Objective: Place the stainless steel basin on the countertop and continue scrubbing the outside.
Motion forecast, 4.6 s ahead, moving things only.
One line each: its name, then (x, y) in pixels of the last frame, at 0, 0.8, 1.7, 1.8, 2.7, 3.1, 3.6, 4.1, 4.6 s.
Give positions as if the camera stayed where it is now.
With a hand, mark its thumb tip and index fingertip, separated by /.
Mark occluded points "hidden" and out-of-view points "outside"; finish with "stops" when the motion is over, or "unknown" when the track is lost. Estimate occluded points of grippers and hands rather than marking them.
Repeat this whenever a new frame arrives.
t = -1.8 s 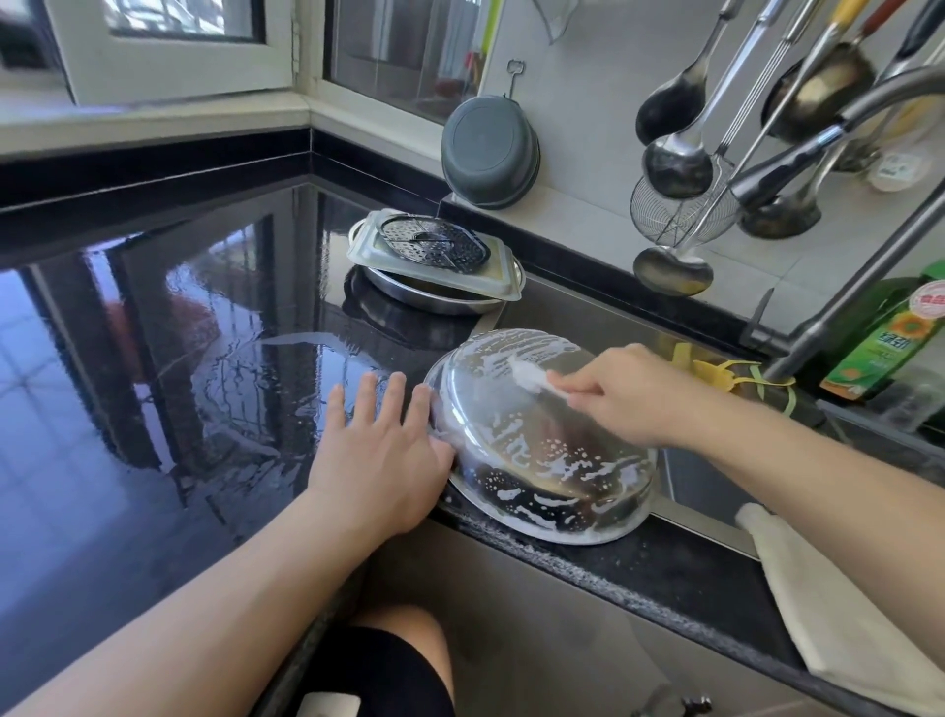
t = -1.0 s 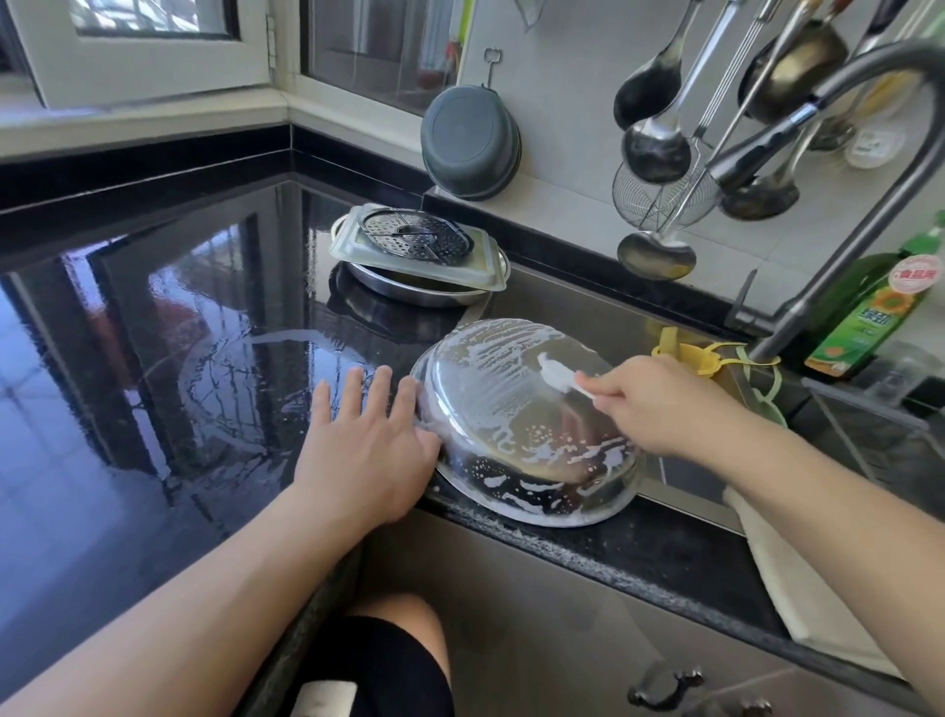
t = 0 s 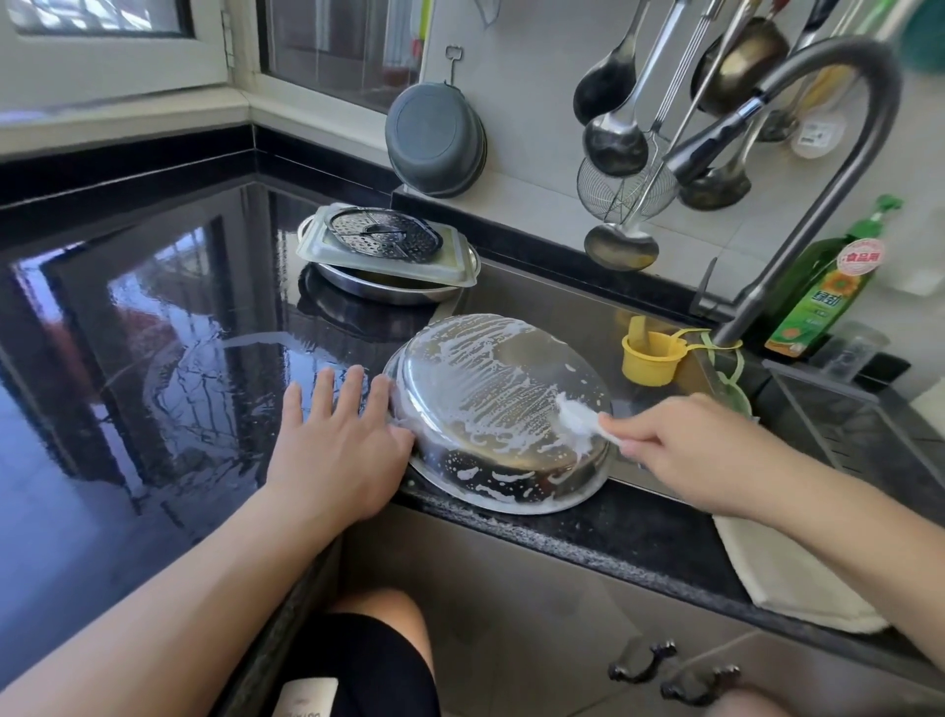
round stainless steel basin: (499, 409) (498, 408) (498, 408) (495, 411) (469, 405) (467, 400) (456, 400) (443, 407) (470, 363)
small white dish brush: (586, 423) (544, 457) (580, 460) (586, 455) (572, 431) (561, 385) (557, 403) (509, 474) (525, 406)
left hand: (395, 424)/(377, 369) (392, 423)/(376, 373) (387, 414)/(379, 367) (377, 416)/(380, 367) (331, 494)/(378, 429) (470, 474)/(455, 418) (397, 526)/(470, 444) (363, 519)/(432, 431) (449, 458)/(464, 378)
right hand: (616, 434)/(580, 415) (583, 475)/(541, 440) (616, 490)/(586, 457) (617, 477)/(586, 448) (607, 432)/(569, 416) (596, 398)/(554, 382) (584, 416)/(550, 390) (549, 502)/(509, 454) (541, 479)/(538, 411)

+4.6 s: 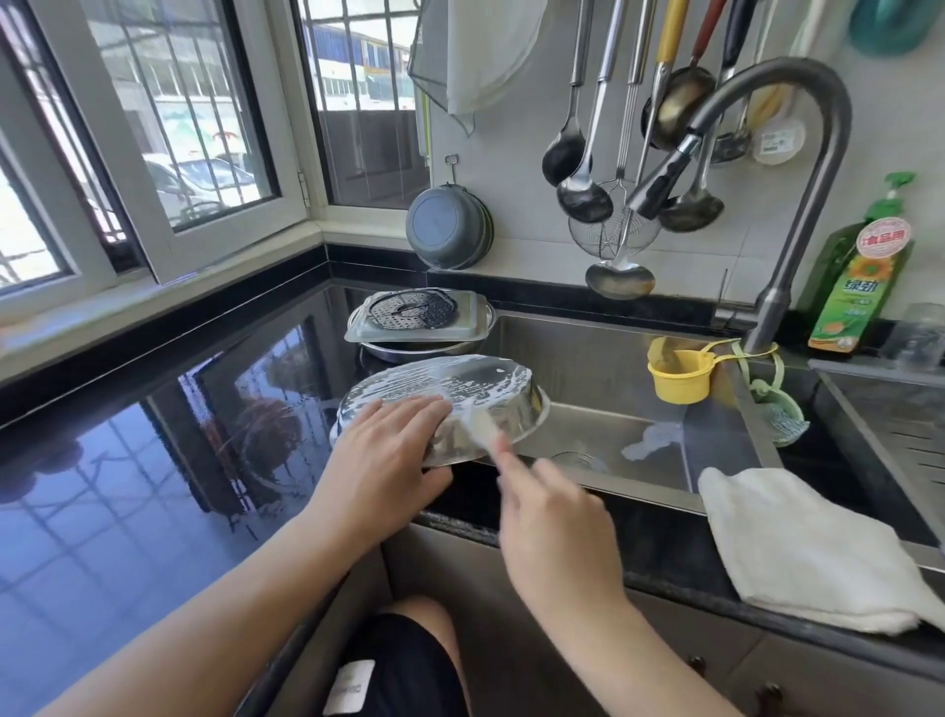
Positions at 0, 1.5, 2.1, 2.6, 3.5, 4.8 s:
round stainless steel basin: (443, 402) (370, 459) (362, 456) (381, 453) (416, 453) (422, 437)
small white dish brush: (483, 430) (492, 444) (435, 491) (460, 434) (482, 410) (519, 408)
left hand: (433, 478)/(441, 415) (265, 501)/(307, 440) (285, 420)/(290, 402) (326, 427)/(329, 410) (354, 422)/(359, 398) (446, 476)/(441, 433)
right hand: (504, 488)/(493, 433) (508, 473)/(488, 430) (453, 523)/(431, 468) (491, 441)/(468, 423) (506, 410)/(492, 412) (544, 416)/(519, 408)

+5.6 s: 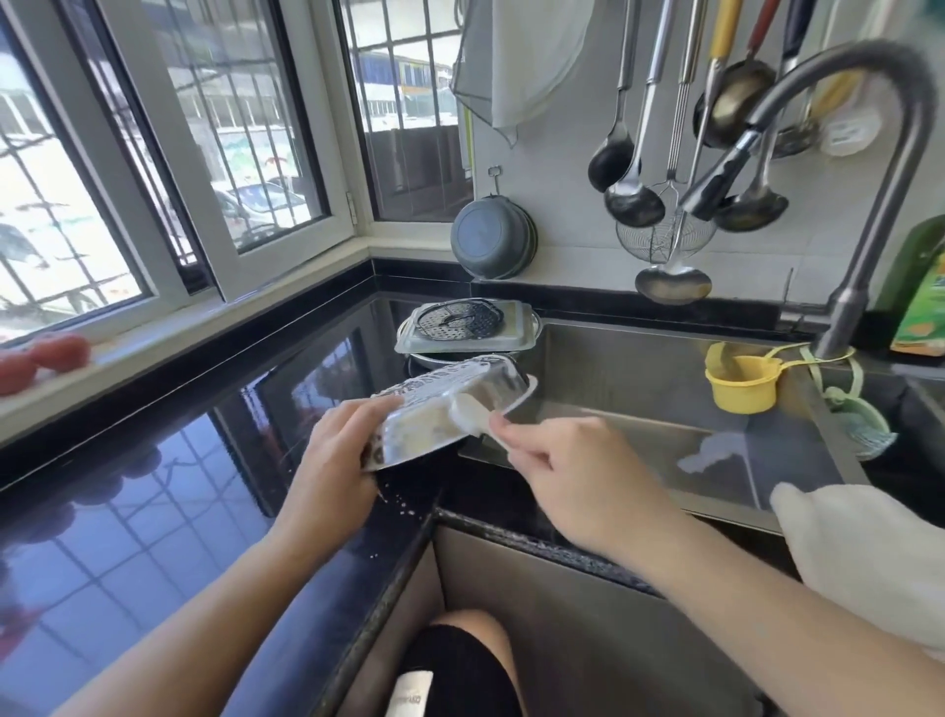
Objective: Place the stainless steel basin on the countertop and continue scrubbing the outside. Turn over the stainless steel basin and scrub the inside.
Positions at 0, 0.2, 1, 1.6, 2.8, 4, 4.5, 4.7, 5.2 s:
round stainless steel basin: (444, 408) (438, 417) (454, 421) (408, 426) (381, 364) (373, 423) (371, 424) stops
small white dish brush: (477, 418) (541, 389) (433, 465) (515, 399) (542, 332) (401, 411) (325, 429) (323, 453) (328, 426)
left hand: (355, 472)/(397, 405) (344, 468)/(383, 410) (359, 472)/(392, 416) (317, 474)/(342, 420) (278, 384)/(286, 390) (274, 427)/(278, 428) (277, 422)/(271, 449) (278, 428)/(272, 451) (281, 437)/(274, 451)
right hand: (510, 435)/(477, 413) (560, 402)/(537, 380) (469, 523)/(443, 469) (538, 430)/(521, 401) (559, 365)/(546, 336) (424, 405)/(402, 403) (353, 423)/(339, 430) (337, 448)/(331, 455) (346, 422)/(348, 433)

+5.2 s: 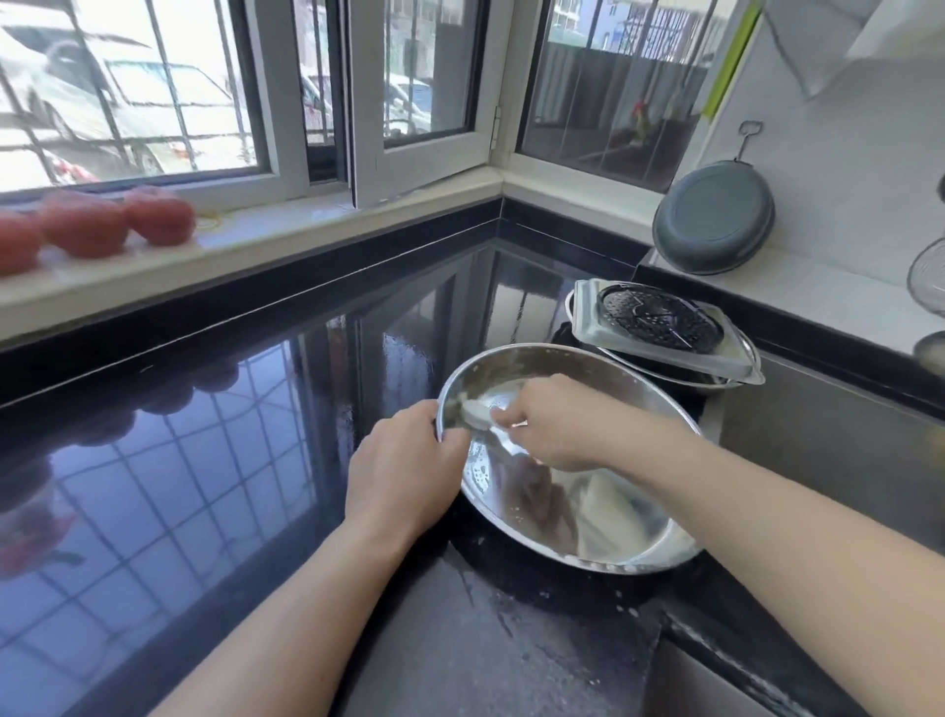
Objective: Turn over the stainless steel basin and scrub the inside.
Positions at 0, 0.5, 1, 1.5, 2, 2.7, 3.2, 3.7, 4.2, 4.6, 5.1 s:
small white dish brush: (489, 421) (546, 392) (549, 389) (488, 425) (506, 429) (598, 392) (645, 426) (585, 397) (588, 428) (591, 425) (533, 437)
left hand: (444, 430)/(432, 447) (442, 433)/(431, 449) (442, 432)/(429, 447) (442, 431)/(433, 449) (443, 434)/(432, 448) (441, 433)/(432, 450) (440, 429)/(435, 446) (442, 433)/(443, 450) (444, 431)/(446, 438) (448, 430)/(454, 429) (448, 430)/(453, 429)
right hand: (520, 426)/(511, 437) (564, 400)/(552, 396) (568, 394)/(562, 393) (515, 435)/(489, 425) (537, 429)/(514, 422) (625, 391)/(615, 390) (683, 430)/(674, 427) (613, 414)/(601, 412) (622, 442)/(611, 431) (624, 436)/(617, 444) (565, 449)/(549, 447)

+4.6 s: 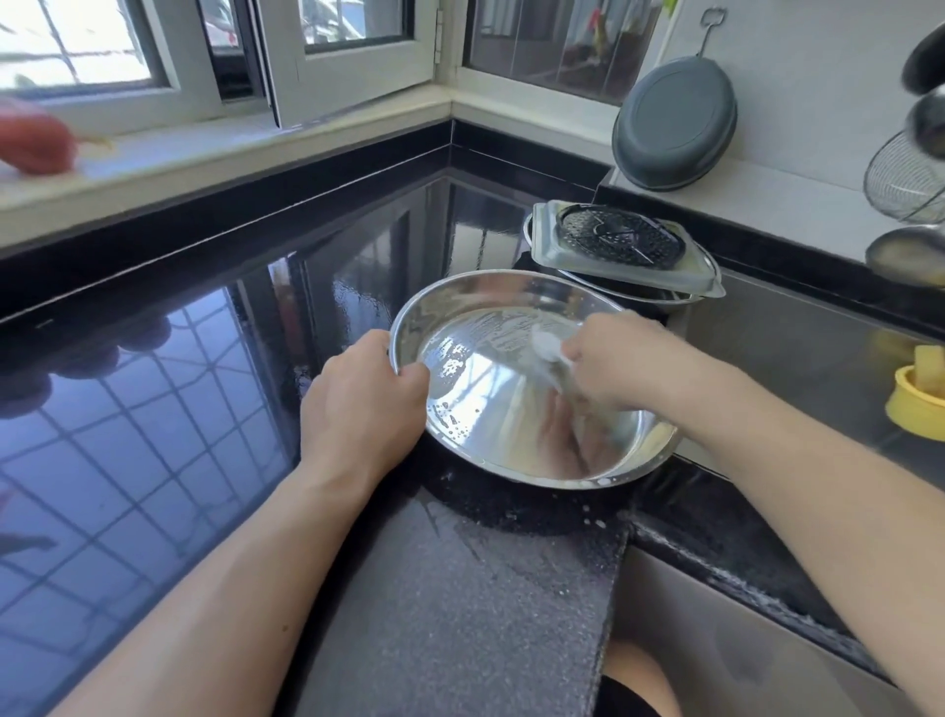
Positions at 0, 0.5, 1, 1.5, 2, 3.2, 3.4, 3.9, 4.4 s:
small white dish brush: (554, 349) (495, 366) (516, 326) (444, 400) (503, 445) (491, 423) (541, 342) (509, 396) (541, 385)
right hand: (588, 357)/(580, 366) (527, 375)/(512, 376) (540, 344)/(534, 342) (479, 408)/(445, 414) (546, 448)/(507, 464) (524, 423)/(531, 443) (557, 343)/(580, 351) (539, 397)/(577, 417) (570, 389)/(601, 395)

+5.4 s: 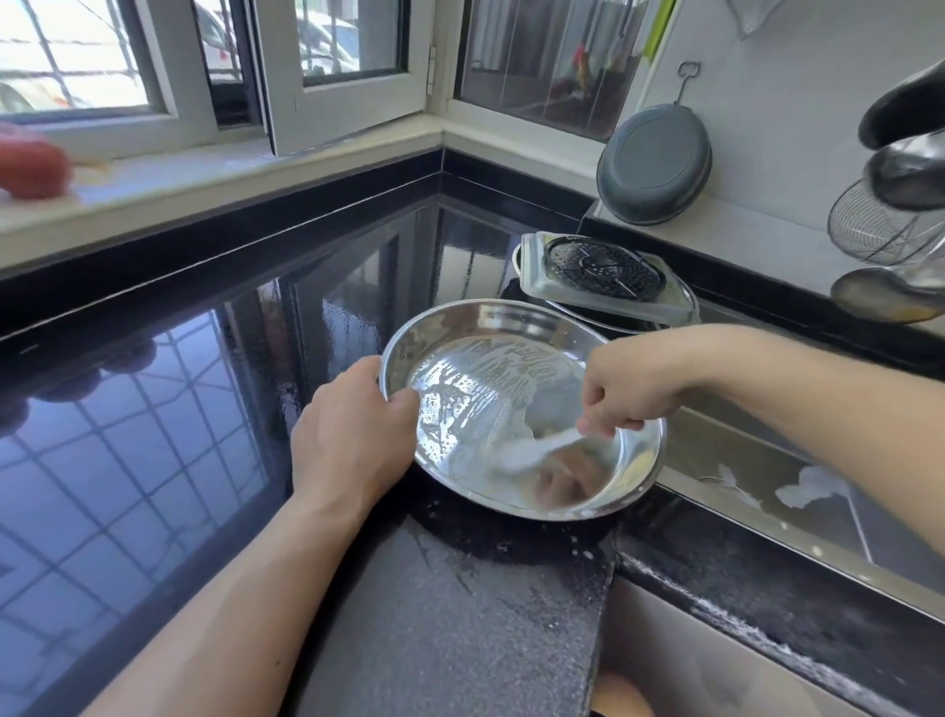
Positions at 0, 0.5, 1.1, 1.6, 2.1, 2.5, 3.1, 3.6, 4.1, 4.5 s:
round stainless steel basin: (523, 409) (517, 411) (557, 383) (831, 417) (802, 378) (812, 379) (826, 378) (827, 374) (835, 380) (819, 371)
small white dish brush: (537, 448) (534, 488) (710, 425) (832, 433) (858, 369) (784, 395) (868, 364) (865, 416) (883, 424) (857, 447)
left hand: (393, 393)/(401, 395) (393, 389)/(387, 388) (433, 341)/(443, 345) (720, 387)/(730, 378) (704, 359)/(713, 364) (720, 362)/(725, 368) (727, 356)/(735, 363) (731, 352)/(734, 365) (749, 344)/(742, 370) (730, 341)/(725, 359)
right hand: (572, 418)/(614, 428) (584, 469)/(627, 486) (764, 426)/(803, 467) (891, 454)/(888, 475) (887, 399)/(881, 425) (813, 423)/(817, 450) (893, 390)/(893, 420) (894, 449)/(912, 478) (944, 465)/(937, 477) (907, 462)/(938, 489)

